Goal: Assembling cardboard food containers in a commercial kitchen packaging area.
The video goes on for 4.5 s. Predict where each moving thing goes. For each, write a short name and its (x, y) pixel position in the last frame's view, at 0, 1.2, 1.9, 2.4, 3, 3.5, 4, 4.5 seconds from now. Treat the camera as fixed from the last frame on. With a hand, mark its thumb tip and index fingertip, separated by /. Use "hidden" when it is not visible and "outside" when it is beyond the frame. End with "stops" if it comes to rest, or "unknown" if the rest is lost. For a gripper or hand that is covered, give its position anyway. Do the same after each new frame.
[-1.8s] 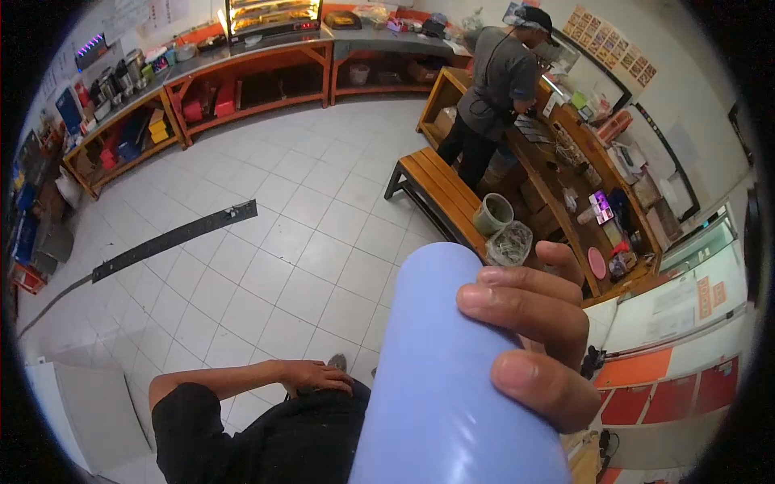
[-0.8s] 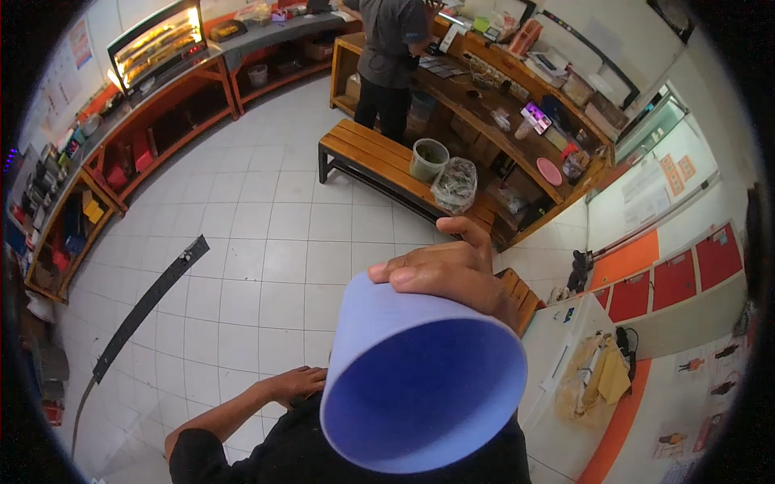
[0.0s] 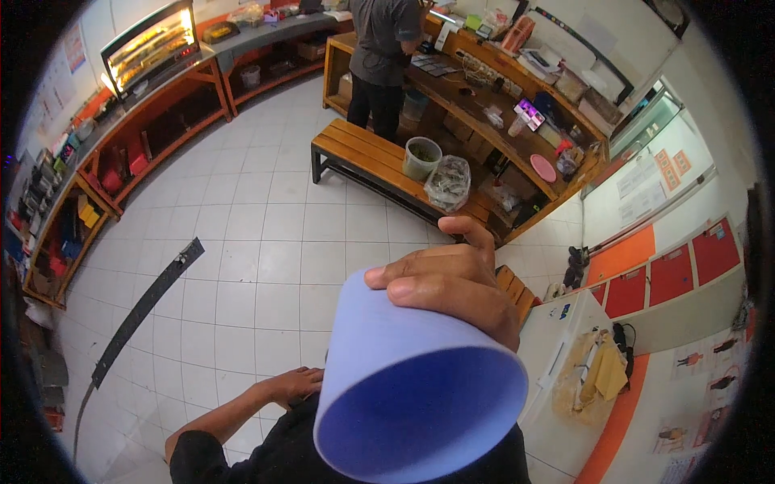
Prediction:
light blue plastic cup: (414, 381) (493, 316) (450, 309) (452, 342) (436, 344) (438, 346) (441, 345) (446, 346)
left hand: (293, 410)/(337, 384) (300, 402)/(346, 384) (305, 396)/(342, 382) (298, 397)/(343, 382) stops
right hand: (361, 369)/(389, 290) (475, 343)/(519, 319) (418, 328)/(448, 292) (426, 351)/(450, 334) (412, 353)/(441, 327) (412, 356)/(442, 328) (416, 356)/(445, 331) (421, 355)/(444, 338)

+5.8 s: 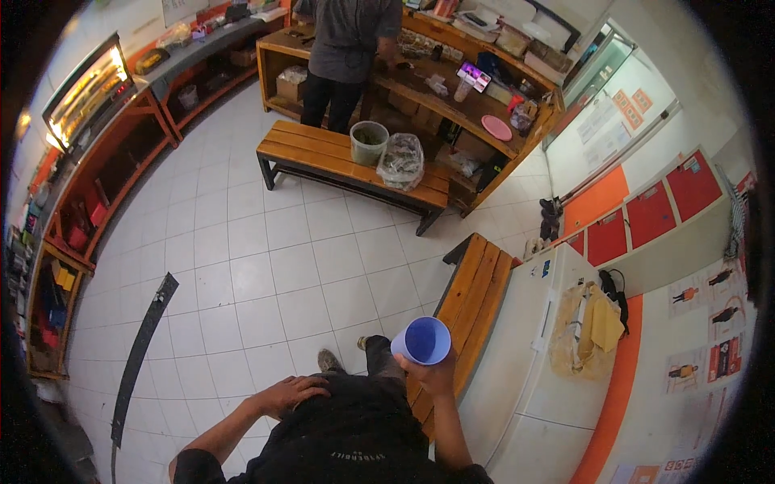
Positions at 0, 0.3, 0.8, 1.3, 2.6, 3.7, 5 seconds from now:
light blue plastic cup: (423, 341) (424, 338) (442, 332) (452, 327) (295, 315) (379, 288) (514, 299)
left hand: (296, 418)/(330, 395) (293, 418)/(329, 394) (294, 417)/(326, 393) (290, 417)/(325, 393) (353, 454)/(332, 415) (360, 429)/(358, 396) (329, 417)/(345, 393)
right hand: (400, 355)/(421, 332) (400, 351)/(422, 330) (419, 342)/(438, 327) (428, 337)/(450, 322) (297, 344)/(281, 297) (371, 314)/(371, 277) (456, 315)/(503, 239)

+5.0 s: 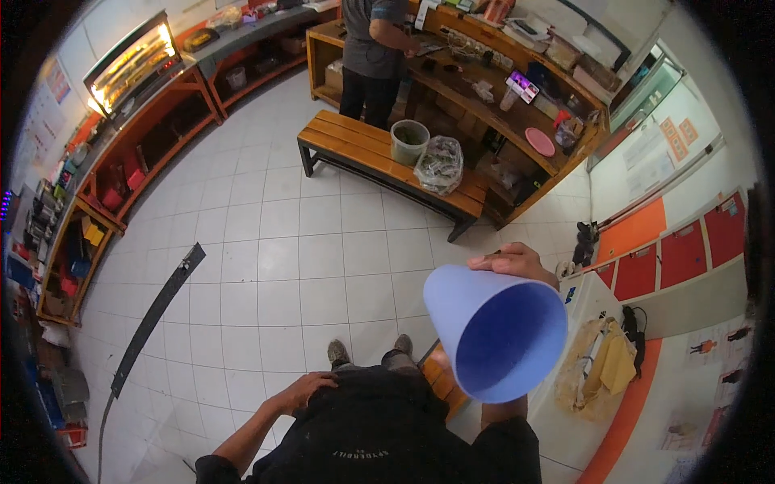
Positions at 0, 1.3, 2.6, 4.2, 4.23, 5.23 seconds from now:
light blue plastic cup: (494, 330) (555, 369) (465, 327) (471, 335) (470, 333) (397, 276)
left hand: (317, 406)/(336, 386) (316, 402)/(336, 386) (326, 405)/(342, 382) (319, 406)/(338, 389) (321, 406)/(341, 390) (356, 428)/(353, 413)
right hand: (431, 335)/(492, 262) (519, 374)/(583, 342) (450, 331)/(465, 321) (455, 339)/(473, 327) (455, 337)/(473, 324) (385, 293)/(393, 268)

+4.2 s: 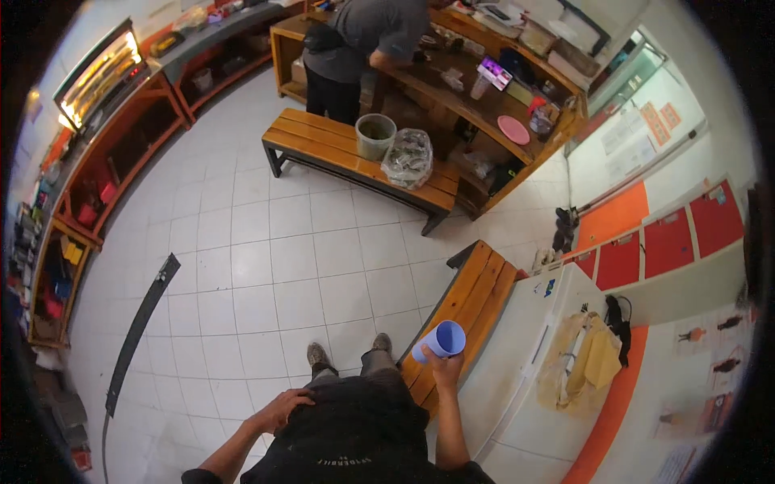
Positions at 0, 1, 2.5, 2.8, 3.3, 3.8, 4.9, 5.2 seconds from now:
light blue plastic cup: (441, 341) (357, 289) (352, 265) (379, 244) (381, 237) (381, 233) (368, 235) (366, 238)
left hand: (296, 420)/(313, 403) (333, 439)/(329, 424) (310, 402)/(307, 391) (323, 384)/(322, 375) (322, 383)/(321, 376) (319, 379)/(319, 372) (317, 387)/(318, 377) (324, 395)/(321, 379)
right hand: (425, 346)/(443, 331) (345, 308)/(353, 280) (338, 282)/(350, 257) (368, 259)/(378, 238) (369, 251)/(379, 231) (367, 249)/(377, 228) (354, 250)/(365, 229) (352, 252)/(362, 232)

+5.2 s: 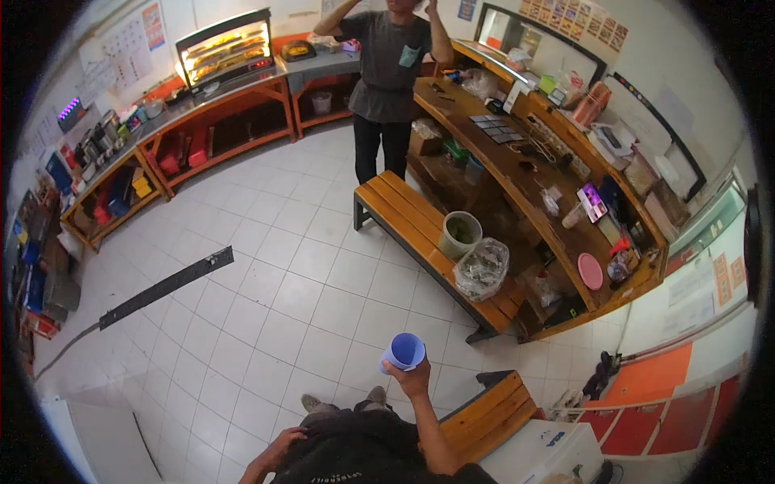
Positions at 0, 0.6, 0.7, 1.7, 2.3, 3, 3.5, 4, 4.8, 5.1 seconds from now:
light blue plastic cup: (404, 353) (397, 354) (395, 353) (398, 348) (368, 339) (263, 326) (206, 304) (157, 229) (105, 209) (87, 213)
left hand: (301, 449)/(306, 437) (299, 456)/(307, 439) (299, 457)/(306, 440) (300, 453)/(306, 436) (293, 464)/(290, 433) (245, 459)/(231, 427) (220, 441)/(209, 412) (200, 379)/(193, 362) (141, 337)/(138, 322) (133, 344)/(131, 329)
right hand: (385, 361)/(403, 346) (380, 363)/(398, 346) (378, 363)/(395, 346) (380, 357)/(397, 340) (355, 350)/(368, 331) (256, 339)/(261, 318) (200, 319)/(205, 299) (152, 245)/(156, 226) (98, 224)/(104, 208) (81, 229)/(85, 212)

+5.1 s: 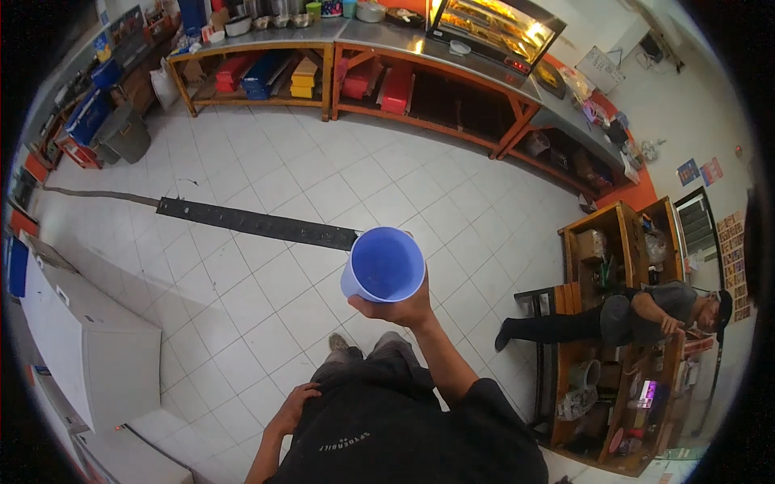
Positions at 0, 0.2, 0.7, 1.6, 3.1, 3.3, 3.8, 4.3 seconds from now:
light blue plastic cup: (384, 266) (336, 240) (201, 174) (81, 164) (51, 153) (48, 149) (42, 152) (36, 153)
left hand: (319, 415)/(319, 393) (307, 408)/(304, 385) (280, 389)/(270, 371) (145, 287)/(135, 262) (109, 253)/(115, 261) (79, 243)/(81, 250) (58, 213)/(59, 218) (68, 218)/(72, 221)
right hand: (351, 301)/(367, 249) (304, 280)/(318, 227) (190, 215)/(188, 164) (81, 181)/(78, 163) (51, 158)/(51, 151) (47, 156)/(48, 149) (42, 158)/(42, 153) (36, 158)/(36, 154)

